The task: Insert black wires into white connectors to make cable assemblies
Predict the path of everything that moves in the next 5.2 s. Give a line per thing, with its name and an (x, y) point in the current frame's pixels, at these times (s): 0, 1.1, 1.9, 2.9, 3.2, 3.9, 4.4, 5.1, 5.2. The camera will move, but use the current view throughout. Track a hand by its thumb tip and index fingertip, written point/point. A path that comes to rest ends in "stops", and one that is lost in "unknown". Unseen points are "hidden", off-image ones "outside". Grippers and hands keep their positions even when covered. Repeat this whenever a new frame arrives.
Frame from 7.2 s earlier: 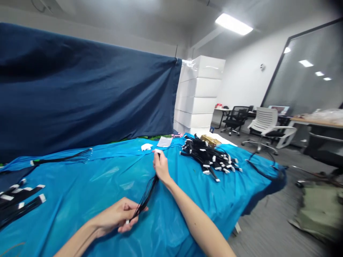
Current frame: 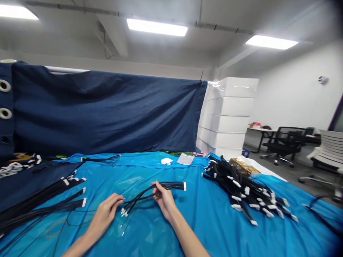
black wire harness with white connectors: (153, 190) (160, 192) (151, 222) (144, 215) (146, 213) (147, 216) (145, 212) (153, 204) (152, 203)
single thin black wire: (80, 213) (52, 227) hidden hidden hidden hidden hidden hidden hidden
left hand: (122, 201)/(125, 202) (87, 222)/(97, 221) unknown
right hand: (156, 182)/(152, 184) (172, 173)/(167, 181) (152, 188)/(151, 196) (162, 185)/(160, 179) (159, 188)/(157, 182) (145, 220)/(146, 190) (155, 200)/(152, 183) (159, 186)/(159, 176) (162, 184)/(162, 175)

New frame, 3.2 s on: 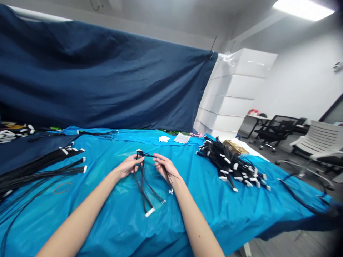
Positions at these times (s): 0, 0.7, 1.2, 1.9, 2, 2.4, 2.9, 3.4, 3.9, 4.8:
black wire harness with white connectors: (144, 180) (144, 182) (143, 179) (150, 173) (149, 172) (149, 170) (154, 158) (154, 164) (154, 167) (149, 178)
left hand: (146, 158)/(143, 161) (145, 156)/(143, 159) (144, 154)/(141, 160) (146, 157)/(149, 157) (149, 160)/(151, 159) (149, 164)/(151, 160) (144, 152)/(150, 159) (136, 149)/(148, 158) (136, 149)/(147, 158) (150, 164)/(149, 165)
right hand: (156, 161)/(154, 156) (143, 185)/(143, 162) (152, 170)/(149, 156) (157, 159)/(156, 151) (159, 158)/(159, 150) (158, 158)/(157, 153) (156, 163)/(157, 157) (154, 167)/(154, 161) (153, 174)/(156, 161) (139, 176)/(138, 178)

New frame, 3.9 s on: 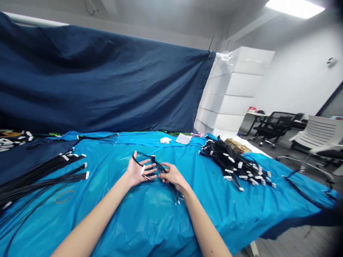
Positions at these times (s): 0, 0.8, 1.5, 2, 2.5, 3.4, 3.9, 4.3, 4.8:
black wire harness with white connectors: (158, 168) (154, 180) (146, 155) (158, 183) (168, 188) (165, 187) (164, 184) (164, 180) (165, 180)
left hand: (138, 150)/(150, 159) (153, 165)/(153, 166) (147, 152)/(148, 155) (165, 167)/(169, 175) (171, 173)/(167, 170) (167, 166)/(166, 163) (171, 176)/(171, 175) (162, 163)/(164, 168) (151, 163)/(155, 160)
right hand: (157, 175)/(159, 162) (144, 178)/(143, 181) (205, 148)/(187, 149) (197, 149)/(182, 155) (184, 157)/(175, 154) (168, 156)/(162, 160) unknown

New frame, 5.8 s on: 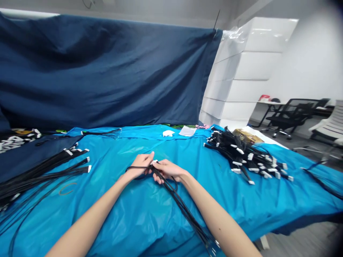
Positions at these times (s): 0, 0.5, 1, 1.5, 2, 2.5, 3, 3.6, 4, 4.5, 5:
black wire harness with white connectors: (163, 182) (162, 186) (160, 187) (159, 186) (160, 186) (158, 186) (154, 180) (154, 178) (151, 176) stops
left hand: (154, 154)/(154, 165) (159, 158)/(151, 170) (158, 159)/(149, 170) (155, 157)/(151, 170) (156, 156)/(152, 170) (157, 157)/(153, 170) (149, 151)/(144, 162) (149, 152)/(145, 162) (146, 149)/(140, 157) (147, 148)/(142, 157) (146, 147)/(144, 156)
right hand: (151, 163)/(150, 174) (149, 170)/(148, 183) (150, 167)/(148, 185) (150, 165)/(150, 179) (149, 165)/(150, 177) (149, 165)/(149, 177) (155, 160)/(154, 166) (155, 156)/(156, 165) (154, 164)/(154, 166) (156, 156)/(154, 165) (156, 156)/(154, 165)

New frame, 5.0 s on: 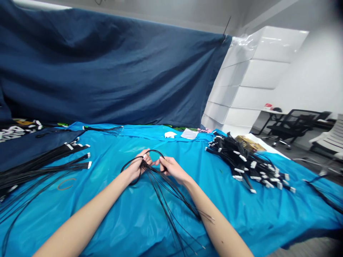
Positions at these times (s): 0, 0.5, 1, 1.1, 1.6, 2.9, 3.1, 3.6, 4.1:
left hand: (149, 146)/(146, 155) (152, 149)/(147, 158) (153, 151)/(149, 158) (152, 151)/(149, 158) (154, 154)/(150, 158) (155, 160)/(154, 157) stops

